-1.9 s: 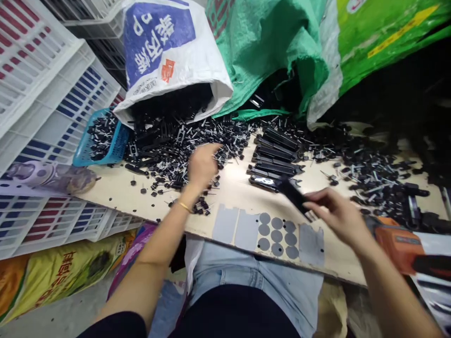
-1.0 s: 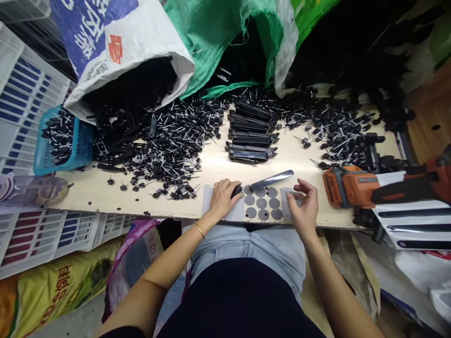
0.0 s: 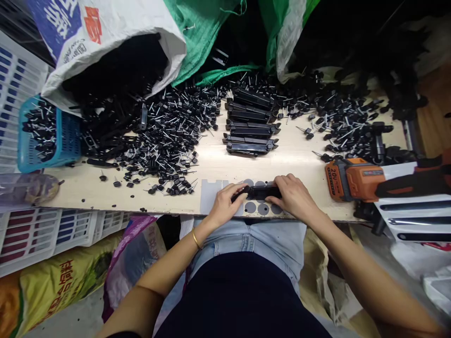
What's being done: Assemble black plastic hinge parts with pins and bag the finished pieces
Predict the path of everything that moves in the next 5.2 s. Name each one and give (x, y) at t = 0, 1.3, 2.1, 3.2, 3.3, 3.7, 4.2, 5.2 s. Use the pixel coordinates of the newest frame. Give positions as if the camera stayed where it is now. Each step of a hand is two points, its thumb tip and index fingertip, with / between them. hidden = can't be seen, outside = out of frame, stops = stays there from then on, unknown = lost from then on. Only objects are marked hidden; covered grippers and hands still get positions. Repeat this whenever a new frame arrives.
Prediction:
short black link arm: (240, 192) (256, 178) (257, 175) hidden hidden (252, 180) (252, 178) (268, 232)
long black forked hinge arm: hidden hidden hidden hidden hidden hidden (363, 31) (308, 167)
left hand: (244, 192)/(247, 183) (254, 179)/(254, 171) (259, 179)/(262, 172) (257, 178)/(264, 170) (256, 178)/(263, 170) (253, 180)/(258, 173) (254, 178)/(260, 168) (266, 201)/(267, 196)
right hand: (267, 196)/(272, 188) (264, 189)/(260, 172) (265, 191)/(261, 172) (267, 192)/(263, 172) (266, 193)/(262, 173) (314, 107)/(310, 98) (342, 46)/(345, 39) (303, 160)/(288, 176)

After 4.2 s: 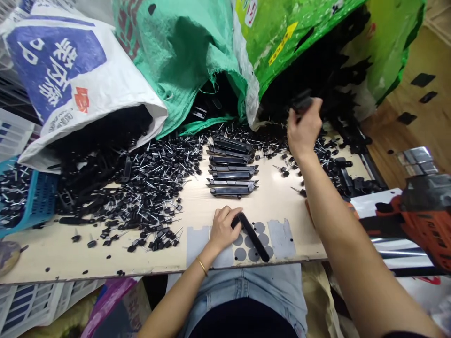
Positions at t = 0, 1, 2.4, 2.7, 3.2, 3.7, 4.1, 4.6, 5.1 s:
black plastic hinge body: (254, 238) (247, 244) (231, 223) (234, 222) (229, 221) (229, 221) (231, 222) (231, 220) (241, 228)
short black link arm: (236, 221) (256, 291) (214, 245) (217, 243) (216, 237) (215, 238) (218, 239) (216, 238) (237, 260)
long black forked hinge arm: (302, 103) (281, 218) (271, 226) (272, 225) (263, 228) (271, 223) (276, 222) (274, 223) (275, 213)
left hand: (238, 220)/(243, 209) (251, 249)/(252, 243) (232, 224)/(235, 216) (223, 216)/(226, 205) (180, 193)/(184, 186) (199, 219)/(207, 214) (206, 221)/(213, 219) (210, 220)/(212, 217) (230, 235)/(234, 229)
right hand: (290, 111)/(292, 104) (275, 211)/(267, 224) (276, 216)/(278, 222) (283, 167)/(282, 163) (266, 221)/(264, 216) (252, 219)/(247, 220) (249, 224)/(244, 204) (255, 231)/(253, 215) (279, 222)/(282, 212)

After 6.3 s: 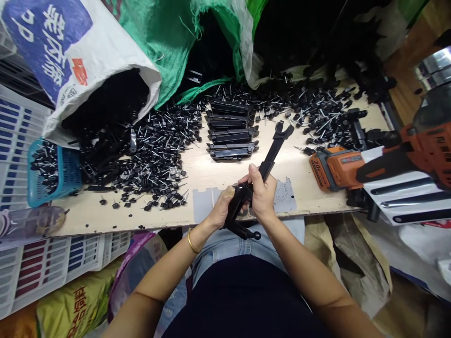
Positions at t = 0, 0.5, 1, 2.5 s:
black plastic hinge body: (236, 206) (233, 208) (249, 189) (242, 201)
short black link arm: (245, 232) (242, 234) (250, 210) hidden
long black forked hinge arm: (271, 158) (264, 160) (281, 159) (263, 192)
left hand: (231, 184)/(250, 194) (238, 182)/(250, 180) (251, 205)/(237, 169) (256, 211)/(250, 180)
right hand: (250, 166)/(242, 181) (245, 163)/(241, 181) (264, 159)/(255, 170) (253, 178)/(232, 170)

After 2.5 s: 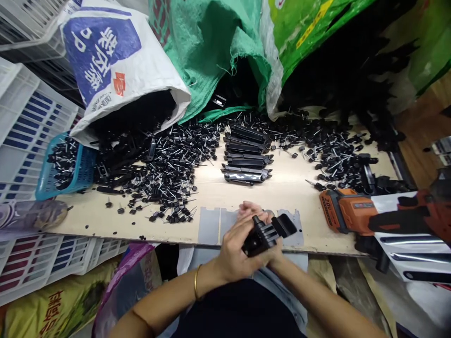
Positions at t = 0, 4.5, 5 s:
right hand: (269, 214)/(247, 200) (248, 217)/(247, 212) unknown

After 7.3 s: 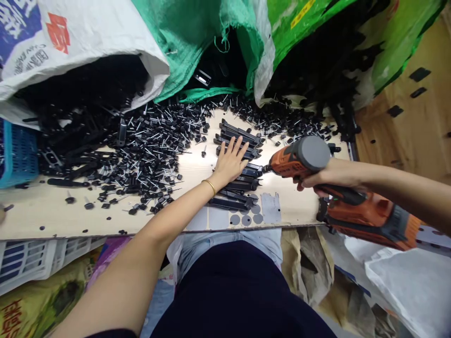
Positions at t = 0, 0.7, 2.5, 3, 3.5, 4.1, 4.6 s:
orange cordless impact driver: (331, 184) (321, 204) hidden (366, 196) stops
bunch of assembled black hinges: (240, 140) (240, 140) (240, 140) (240, 140) (240, 140) (241, 136) (244, 113)
left hand: (248, 158)/(248, 140) (241, 175)/(243, 159) (251, 209)/(248, 205) (240, 215)/(240, 227) (234, 197)/(239, 223) (243, 137)/(247, 131) (245, 133)/(246, 103)
right hand: (299, 186)/(288, 177) (291, 209)/(281, 198) unknown

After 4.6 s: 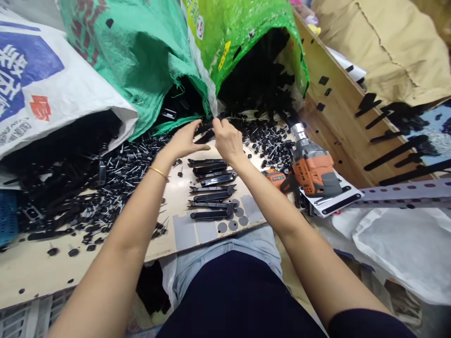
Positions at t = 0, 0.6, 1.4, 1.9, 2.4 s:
bunch of assembled black hinges: (205, 132) (209, 175) (214, 230) (232, 237) (243, 245)
right hand: (217, 128)/(213, 127) (204, 191)/(215, 193) (229, 225)/(233, 231) (244, 232)/(248, 247) (281, 239)/(280, 250)

